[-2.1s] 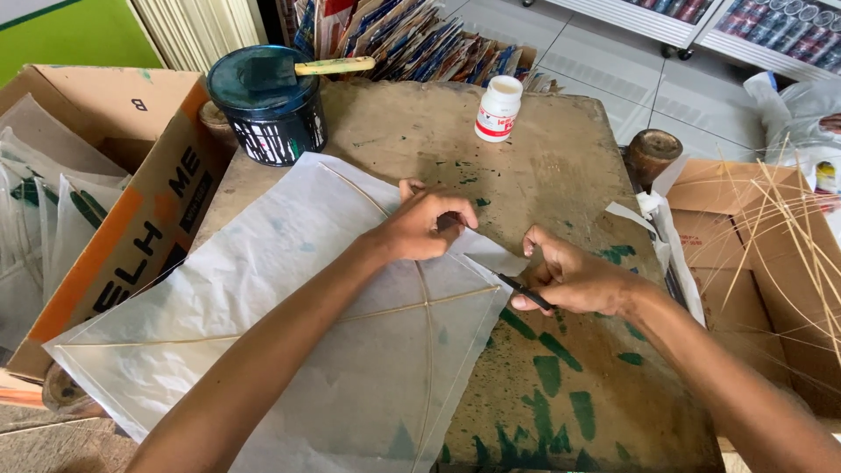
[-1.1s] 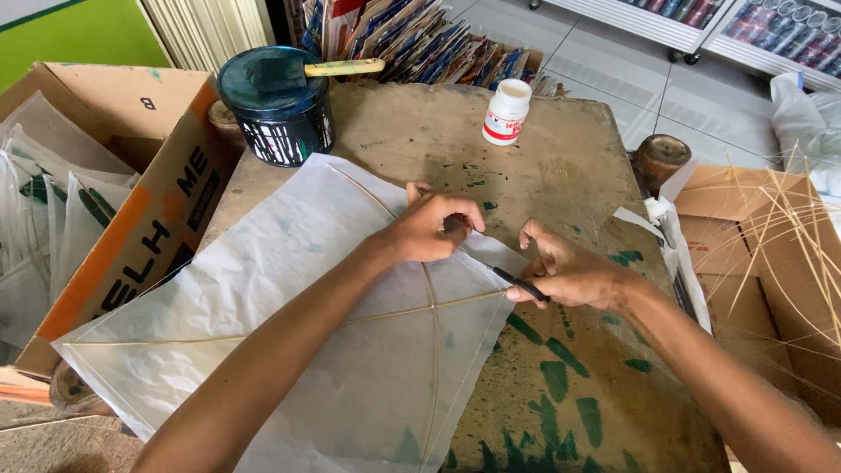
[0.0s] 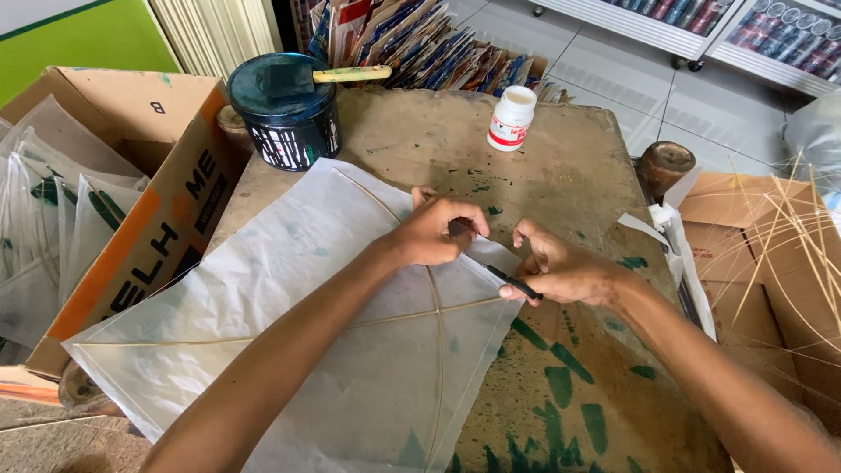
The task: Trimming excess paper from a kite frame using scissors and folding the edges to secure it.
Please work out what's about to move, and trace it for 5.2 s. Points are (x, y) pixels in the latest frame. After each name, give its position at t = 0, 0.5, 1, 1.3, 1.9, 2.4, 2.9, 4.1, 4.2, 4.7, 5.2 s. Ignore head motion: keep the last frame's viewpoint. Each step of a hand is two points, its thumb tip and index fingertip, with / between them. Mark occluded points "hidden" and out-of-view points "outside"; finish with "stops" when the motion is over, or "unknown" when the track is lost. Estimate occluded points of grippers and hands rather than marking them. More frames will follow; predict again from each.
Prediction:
black-handled scissors: (503, 277) (500, 275) (500, 275) (500, 275) (497, 272) (493, 269) (488, 266) (477, 259) (475, 258) (471, 257) (467, 253)
left hand: (473, 237)/(486, 238) (475, 235)/(487, 236) (455, 212)/(464, 223) (419, 199)/(427, 204) stops
right hand: (502, 298)/(510, 250) (499, 295)/(507, 249) (499, 299)/(509, 251) (501, 297)/(509, 251) (499, 295)/(508, 249) (493, 287)/(503, 242) (488, 282)/(498, 240) (472, 275)/(485, 235) (470, 275)/(484, 234) (463, 273)/(478, 232) (460, 270)/(474, 228)

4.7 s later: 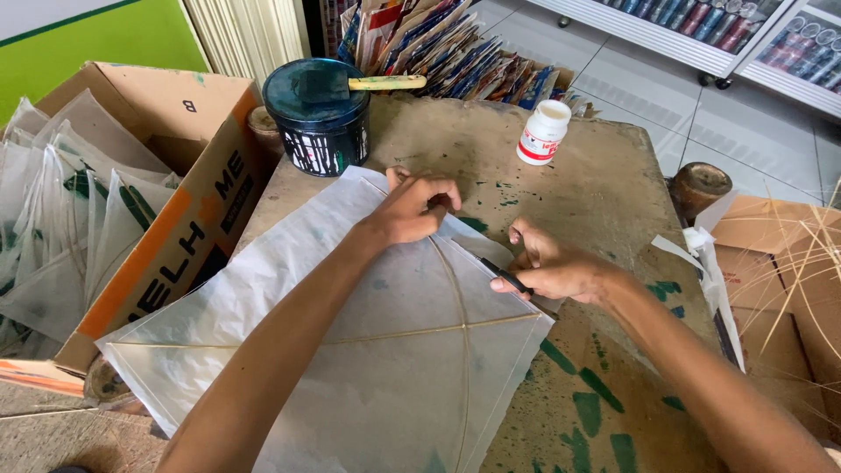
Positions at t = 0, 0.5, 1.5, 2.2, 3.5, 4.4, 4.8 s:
black-handled scissors: (498, 272) (493, 268) (481, 260) (475, 257) (471, 252) (467, 245) (464, 243)
left hand: (442, 207)/(457, 210) (441, 208)/(457, 210) (440, 208)/(457, 211) (440, 204)/(457, 208) (396, 190)/(404, 205) (394, 189)/(404, 196) (383, 180)/(390, 193)
right hand: (489, 288)/(505, 246) (486, 285)/(501, 242) (474, 275)/(493, 234) (468, 274)/(487, 231) (466, 267)/(482, 230) (460, 261)/(476, 224) (456, 262)/(472, 224)

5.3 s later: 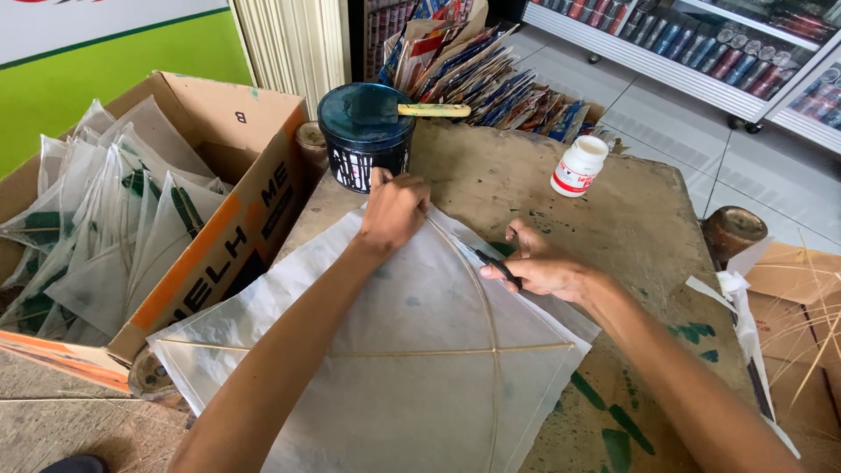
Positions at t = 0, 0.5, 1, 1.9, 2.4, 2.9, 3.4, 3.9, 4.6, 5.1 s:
black-handled scissors: (490, 261) (485, 259) (482, 256) (475, 252) (475, 250) (474, 246) (469, 244) (467, 242) (461, 235) (458, 234)
left hand: (418, 205)/(422, 214) (417, 206)/(422, 216) (419, 206)/(422, 217) (419, 205)/(422, 216) (402, 236)/(419, 230) (389, 250)/(417, 236) stops
right hand: (481, 277)/(500, 241) (476, 272)/(495, 239) (473, 271)/(494, 237) (466, 264)/(486, 229) (462, 259)/(484, 229) (463, 259)/(483, 228) (458, 256)/(479, 224) (457, 254)/(478, 222) (453, 246)/(473, 217) (453, 246)/(471, 214)

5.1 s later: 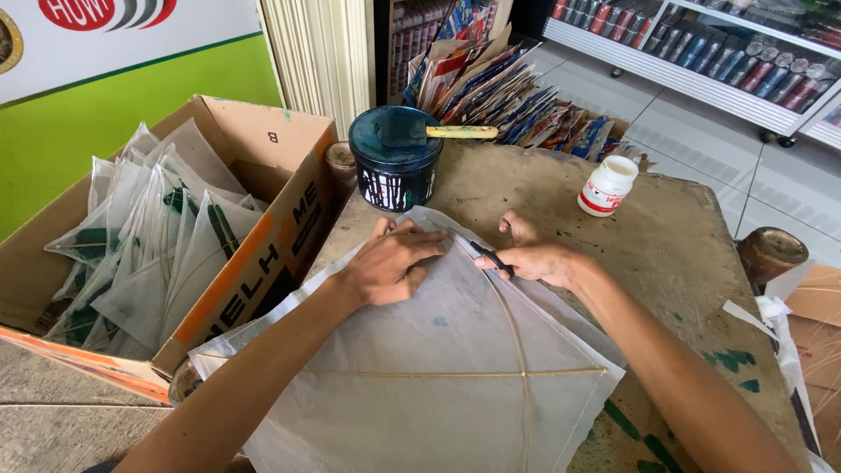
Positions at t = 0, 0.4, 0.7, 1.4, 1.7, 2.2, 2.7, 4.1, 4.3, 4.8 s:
black-handled scissors: (484, 252) (485, 253) (489, 257) (490, 258) (490, 254) (481, 250) (481, 249) (468, 241) (464, 237) (460, 233)
right hand: (478, 264)/(497, 232) (477, 262)/(495, 232) (482, 268)/(500, 237) (483, 272)/(504, 237) (484, 266)/(502, 235) (473, 259)/(490, 229) (473, 261)/(489, 230) (457, 253)/(475, 222) (453, 246)/(473, 219) (449, 242)/(468, 215)

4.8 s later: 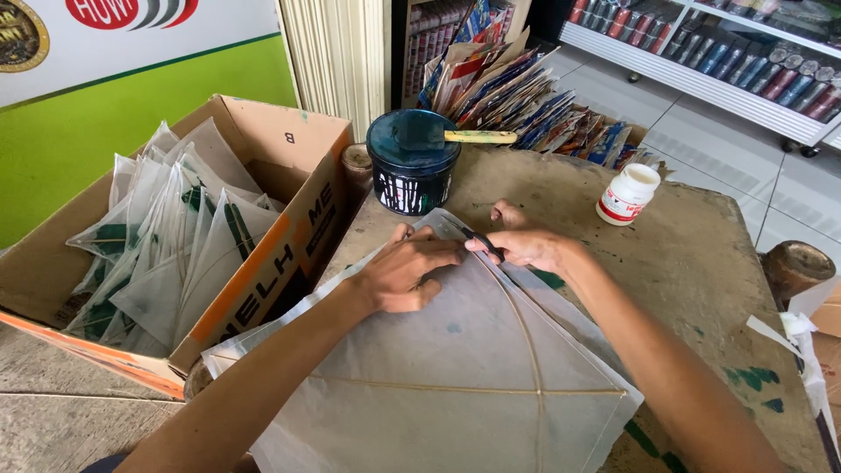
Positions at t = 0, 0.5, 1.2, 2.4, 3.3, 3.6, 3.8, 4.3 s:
white paper kite with bamboo frame: (424, 372) (424, 373) (425, 373) (404, 376) (406, 375) (412, 377) stops
black-handled scissors: (476, 238) (471, 235) (468, 232) (537, 259) (495, 261) (482, 242) stops
long white paper offcut strip: (549, 300) (549, 300) (549, 300) (549, 300) (537, 294) (526, 279) (521, 274) (519, 273)
left hand: (423, 283)/(461, 267) (424, 282)/(458, 271) (426, 284)/(457, 272) (479, 275)/(477, 273) (488, 196)/(493, 191) (494, 187)/(495, 175) (492, 187)/(495, 177) (487, 181)/(493, 175)
right hand: (465, 247)/(485, 220) (458, 245)/(479, 219) (456, 243)/(477, 215) (527, 271)/(545, 241) (491, 277)/(527, 245) (470, 247)/(509, 224) (466, 243)/(508, 216) (471, 248)/(507, 216)

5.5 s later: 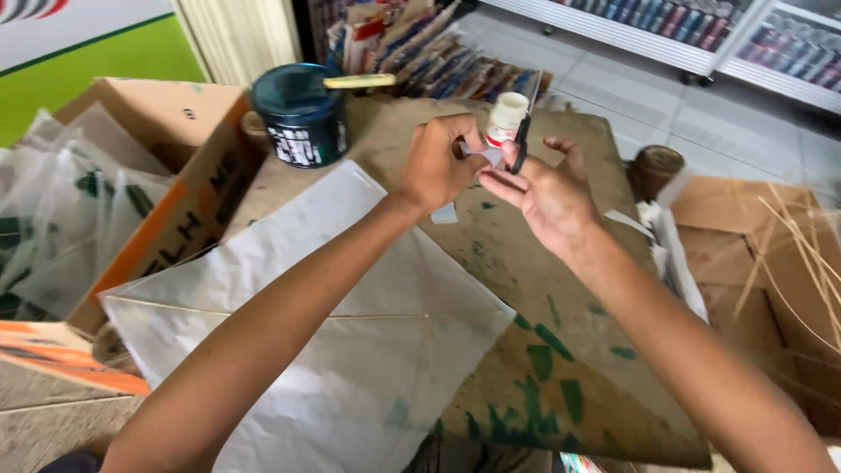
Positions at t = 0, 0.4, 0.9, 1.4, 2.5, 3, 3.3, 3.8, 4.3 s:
black-handled scissors: (523, 131) (640, 171) (721, 265) (722, 279) (666, 211) (678, 218) (671, 209) (604, 161) (585, 158)
long white paper offcut strip: (467, 177) (565, 219) (663, 286) (657, 280) (668, 259) (671, 272) (674, 267) (661, 263) (661, 263)
left hand: (481, 158)/(478, 148) (613, 204)/(623, 200) (681, 304)/(682, 307) (673, 309)/(643, 303) (662, 267)/(669, 269) (661, 283)/(666, 281) (664, 275)/(656, 278) (531, 164)/(533, 157) (466, 226)/(472, 216)
right hand: (503, 140)/(544, 136) (655, 181)/(689, 171) (721, 272)/(789, 256) (715, 288)/(741, 283) (673, 207)/(710, 192) (674, 203)/(680, 229) (663, 196)/(672, 228) (602, 175)/(641, 151) (578, 164)/(600, 143)

